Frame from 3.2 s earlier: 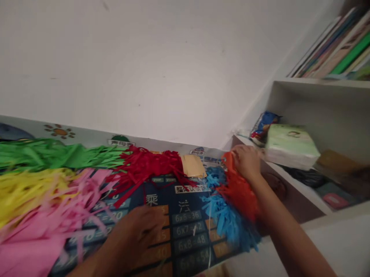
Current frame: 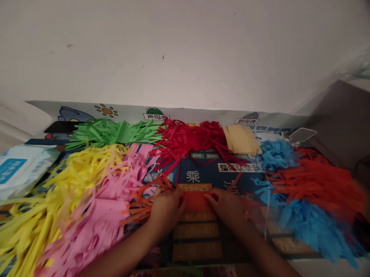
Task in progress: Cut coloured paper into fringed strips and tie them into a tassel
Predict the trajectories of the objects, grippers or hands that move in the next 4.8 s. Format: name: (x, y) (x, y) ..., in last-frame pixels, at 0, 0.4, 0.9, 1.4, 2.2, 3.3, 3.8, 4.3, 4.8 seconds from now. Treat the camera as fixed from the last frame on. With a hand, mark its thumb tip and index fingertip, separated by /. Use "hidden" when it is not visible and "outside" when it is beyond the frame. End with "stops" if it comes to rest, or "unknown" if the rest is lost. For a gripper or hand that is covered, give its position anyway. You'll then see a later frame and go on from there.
orange fringed paper sheet: (195, 202) (196, 202) (195, 197) (195, 195) (192, 191) (197, 192) (195, 194) (197, 192) (197, 192)
left hand: (181, 199)/(180, 197) (189, 214)/(187, 212) (183, 202)/(186, 202) (183, 190)/(178, 196) (186, 195)/(187, 197) (185, 196)/(190, 198) (186, 194)/(188, 197) (186, 191)/(185, 193) (191, 194)/(194, 198)
right hand: (207, 193)/(211, 198) (210, 215)/(201, 211) (209, 199)/(207, 198) (209, 190)/(212, 195) (199, 196)/(200, 192) (208, 196)/(208, 197) (205, 193)/(204, 194) (207, 190)/(209, 191) (203, 199)/(206, 198)

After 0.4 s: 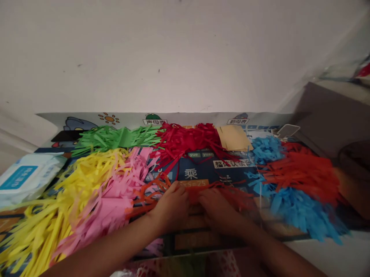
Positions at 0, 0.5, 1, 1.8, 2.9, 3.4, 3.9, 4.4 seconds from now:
orange fringed paper sheet: (194, 195) (194, 192) (194, 190) (191, 186) (195, 187) (194, 189) (195, 188) (195, 185)
left hand: (189, 207)/(187, 205) (182, 196)/(186, 196) (183, 186)/(178, 192) (185, 189)/(186, 192) (184, 191)/(189, 193) (185, 189)/(187, 192) (185, 186)/(184, 188) (190, 188)/(193, 192)
right hand: (207, 207)/(200, 204) (207, 192)/(205, 192) (206, 185)/(210, 189) (197, 190)/(198, 187) (206, 190)/(206, 191) (202, 188)/(202, 189) (205, 185)/(206, 186) (201, 191)/(203, 191)

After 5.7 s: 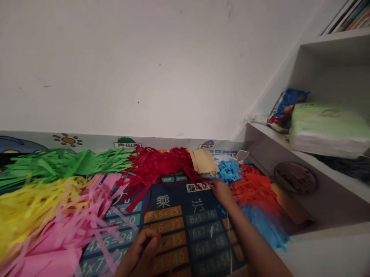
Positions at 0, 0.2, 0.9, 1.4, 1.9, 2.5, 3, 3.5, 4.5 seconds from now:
orange fringed paper sheet: (157, 245) (159, 247) outside outside outside outside outside outside (159, 268)
left hand: (158, 234)/(159, 245) (162, 235)/(160, 247) (161, 246)/(160, 254) (161, 252)/(166, 258) (166, 261)/(171, 259) (166, 267)/(166, 258) (163, 270)/(169, 274) (168, 258)/(175, 261) (172, 259)/(172, 263)
right hand: (210, 183)/(211, 183) (208, 182)/(210, 182) (172, 246)/(172, 245) (168, 249)/(169, 255) (171, 257)/(170, 260) (170, 261)/(172, 260) (175, 265)/(171, 270) (178, 256)/(175, 260) (218, 183)/(217, 184)

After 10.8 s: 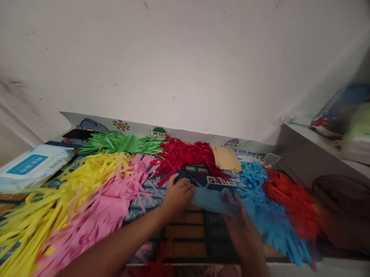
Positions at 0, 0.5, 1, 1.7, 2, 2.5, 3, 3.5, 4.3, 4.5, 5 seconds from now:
blue fringed paper sheet: (208, 200) (184, 204) (196, 220) (192, 207) (192, 207) (194, 205) (191, 204) (192, 202) (193, 201) (194, 201) (197, 199)
left hand: (189, 193)/(197, 191) (159, 227)/(173, 201) (190, 228)/(192, 215) (182, 197)/(182, 196) (183, 197)/(182, 196) (186, 206)/(184, 207) (182, 209)/(186, 203) (186, 206)/(186, 202) (184, 193)/(181, 197) (183, 194)/(184, 195) (189, 199)/(187, 201)
right hand: (240, 203)/(233, 195) (214, 204)/(204, 195) unknown

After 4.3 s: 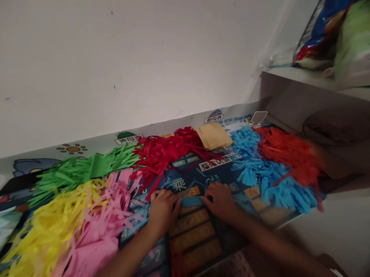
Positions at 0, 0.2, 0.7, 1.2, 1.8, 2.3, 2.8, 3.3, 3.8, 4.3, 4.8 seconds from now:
blue fringed paper sheet: (191, 202) (192, 201) (195, 199) (190, 203) (191, 202) (190, 202) (193, 205) (195, 200) (207, 268) (190, 261) (177, 235)
left hand: (179, 198)/(178, 203) (178, 199)/(179, 200) (185, 204)/(185, 205) (179, 205)/(181, 207) (181, 208)/(186, 208) (182, 207)/(187, 207) (182, 205)/(182, 208) (191, 206)/(195, 207) (189, 259)/(196, 255) (191, 239)/(196, 235) (169, 219)/(174, 223)
right hand: (202, 196)/(206, 200) (205, 194)/(207, 195) (202, 198)/(201, 199) (202, 202)/(202, 200) (199, 201)/(199, 200) (197, 201)/(197, 202) (202, 199)/(204, 199) (200, 203)/(201, 205) (196, 256)/(199, 254) (189, 234)/(195, 229) (223, 157)/(224, 159)

